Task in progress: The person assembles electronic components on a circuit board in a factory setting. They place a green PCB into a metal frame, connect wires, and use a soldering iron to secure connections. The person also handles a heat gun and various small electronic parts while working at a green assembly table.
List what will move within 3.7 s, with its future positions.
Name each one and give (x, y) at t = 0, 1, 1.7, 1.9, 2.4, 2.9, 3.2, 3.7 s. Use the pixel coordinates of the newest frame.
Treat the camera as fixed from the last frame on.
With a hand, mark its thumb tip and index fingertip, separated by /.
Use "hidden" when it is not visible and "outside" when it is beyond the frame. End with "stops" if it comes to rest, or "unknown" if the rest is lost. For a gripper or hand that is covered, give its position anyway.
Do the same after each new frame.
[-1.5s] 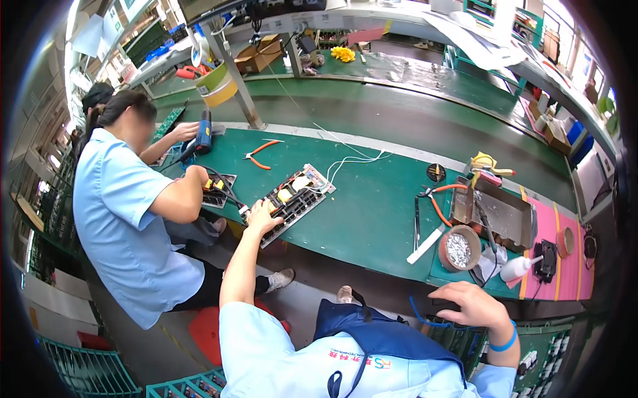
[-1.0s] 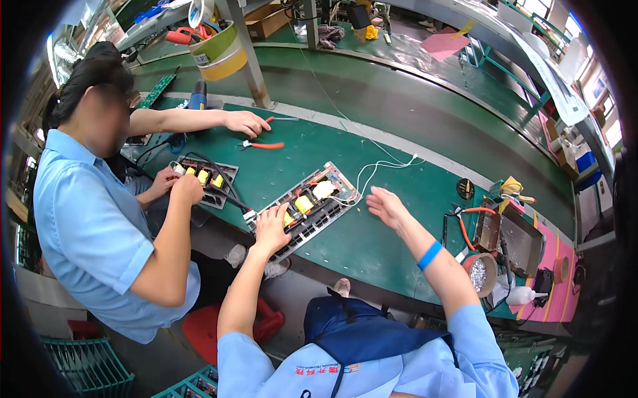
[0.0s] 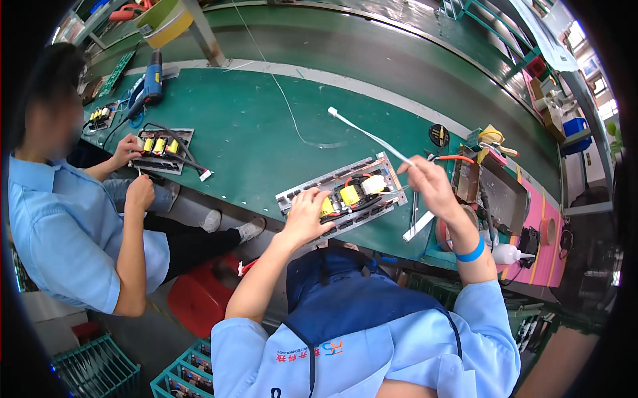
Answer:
green circuit board with yellow transformers and attached cables: (342, 199) (337, 201) (336, 200) (337, 203) (337, 202) (336, 215) (337, 223) (348, 239)
left hand: (329, 221)/(328, 194) (297, 247)/(285, 206) (289, 240)/(288, 204) (293, 238)/(287, 203) (294, 232)/(289, 202) (292, 250)/(284, 223) (282, 265)/(277, 241) (291, 281)/(284, 252)
right hand: (410, 168)/(401, 175) (378, 193)/(365, 183) (389, 200)/(370, 187) (388, 197)/(368, 181) (386, 189)/(368, 168) (391, 199)/(378, 186) (395, 213)/(396, 209) (409, 238)/(399, 222)

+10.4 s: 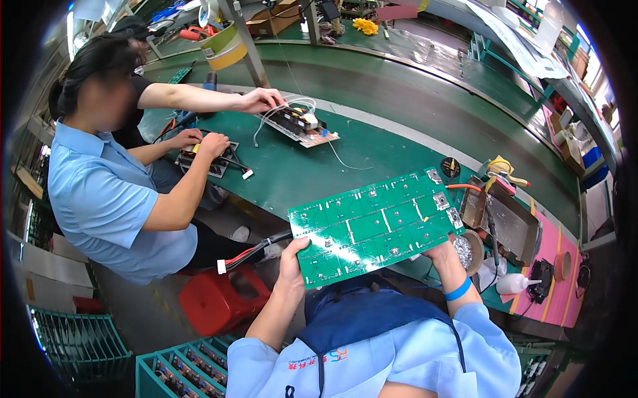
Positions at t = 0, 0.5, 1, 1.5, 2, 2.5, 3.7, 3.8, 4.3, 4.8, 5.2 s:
green circuit board with yellow transformers and attached cables: (371, 226) (355, 218) (361, 220) (363, 222) (360, 223) (357, 221) (353, 223) (352, 223) (346, 235) (338, 243) (341, 244)
left hand: (305, 240)/(322, 228) (305, 234)/(316, 220) (309, 235)/(321, 221) (308, 232)/(322, 223) (302, 233)/(318, 221) (299, 233)/(316, 220) (299, 232)/(314, 220) (299, 233)/(314, 221) (294, 241)/(305, 234) (294, 247)/(305, 241) (294, 246)/(304, 241)

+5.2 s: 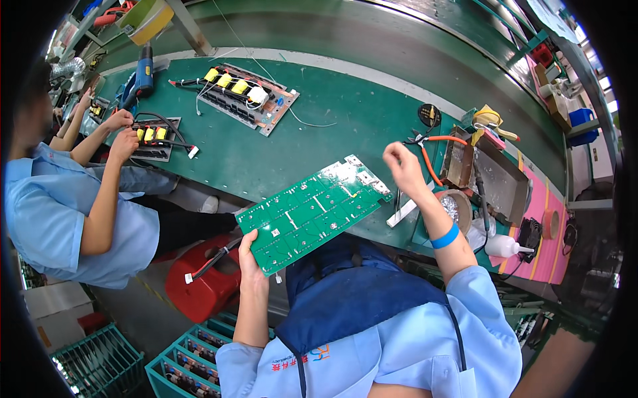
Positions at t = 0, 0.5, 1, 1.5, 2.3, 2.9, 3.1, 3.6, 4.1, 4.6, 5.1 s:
green circuit board with yellow transformers and attached cables: (309, 214) (307, 214) (326, 200) (353, 194) (349, 193) (349, 175) (347, 177) (353, 177) stops
soldering iron: (480, 183) (480, 183) (480, 183) (480, 183) (480, 183) (478, 189) (476, 192) (476, 188) (493, 203) (499, 203) (495, 241)
thin silver solder wire: (290, 109) (290, 109) (290, 109) (290, 109) (290, 109) (290, 109) (290, 109) (290, 101) (303, 105) (304, 95) (322, 127)
left hand: (255, 231)/(266, 220) (255, 230)/(266, 220) (250, 228)/(265, 211) (269, 209)/(287, 194) (273, 207)/(290, 190) (295, 154)/(302, 156) (285, 160)/(281, 152) (316, 126)/(314, 120) (343, 111)/(341, 112) (355, 108)/(355, 106) (402, 192)/(405, 187)
right hand: (381, 165)/(380, 161) (365, 180)/(364, 179) (404, 177)/(400, 171) (392, 170)/(383, 164) (442, 188)/(440, 185) (476, 223)/(476, 216) (475, 226)/(475, 219) (492, 219)/(486, 208) (504, 234)/(499, 219) (511, 250)/(505, 223) (505, 259)/(502, 241)

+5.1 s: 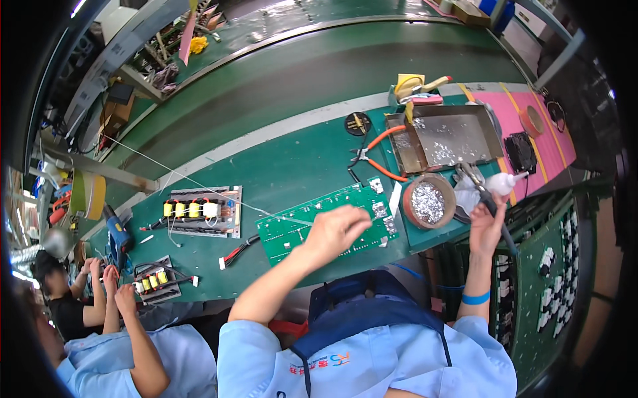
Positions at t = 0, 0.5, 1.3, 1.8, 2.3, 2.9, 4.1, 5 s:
green circuit board with yellow transformers and attached cables: (327, 225) (327, 225) (327, 225) (327, 225) (323, 226) (323, 226) (350, 236) (368, 226)
soldering iron: (484, 196) (412, 220) (412, 227) (463, 170) (445, 156) stops
thin silver solder wire: (269, 213) (287, 225) (285, 219) (263, 186) stops
left hand: (365, 225)/(365, 220) (346, 215)/(348, 211) (348, 211)/(348, 208) (290, 203)/(285, 192) (270, 253)/(265, 243) (272, 239)/(269, 230) (282, 256)/(282, 243) (292, 257)/(295, 238)
right hand: (504, 206)/(492, 190) (408, 218)/(403, 213) (406, 226)/(404, 217) (473, 178)/(469, 170) (467, 171)/(453, 168) (385, 202)/(391, 207) (421, 200)/(426, 216) (453, 173)/(439, 173)

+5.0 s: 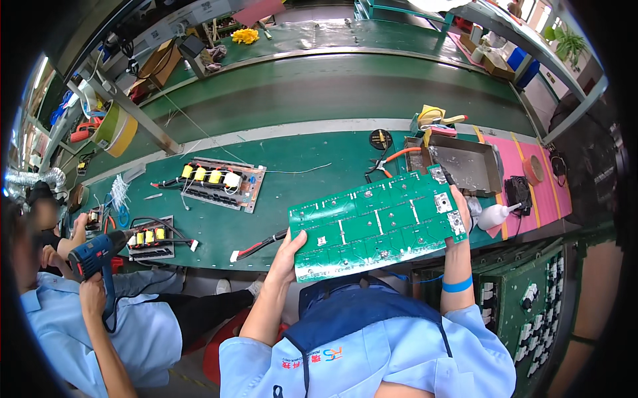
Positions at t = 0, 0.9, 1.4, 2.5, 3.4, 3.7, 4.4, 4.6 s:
green circuit board with yellow transformers and attached cables: (375, 225) (365, 224) (344, 219) (330, 214) (324, 229) (314, 267) (284, 372) outside
left hand: (305, 232)/(309, 219) (293, 225)/(307, 216) (282, 227)/(289, 212) (267, 227)/(273, 213) (256, 276)/(264, 257) (265, 328)/(266, 307) outside outside
right hand: (457, 186)/(444, 185) (444, 187)/(434, 188) (381, 207)/(378, 195) (391, 277)/(392, 271) (346, 223)/(331, 220) (335, 252)/(319, 250) (307, 342)/(287, 337) (273, 393)/(267, 390)

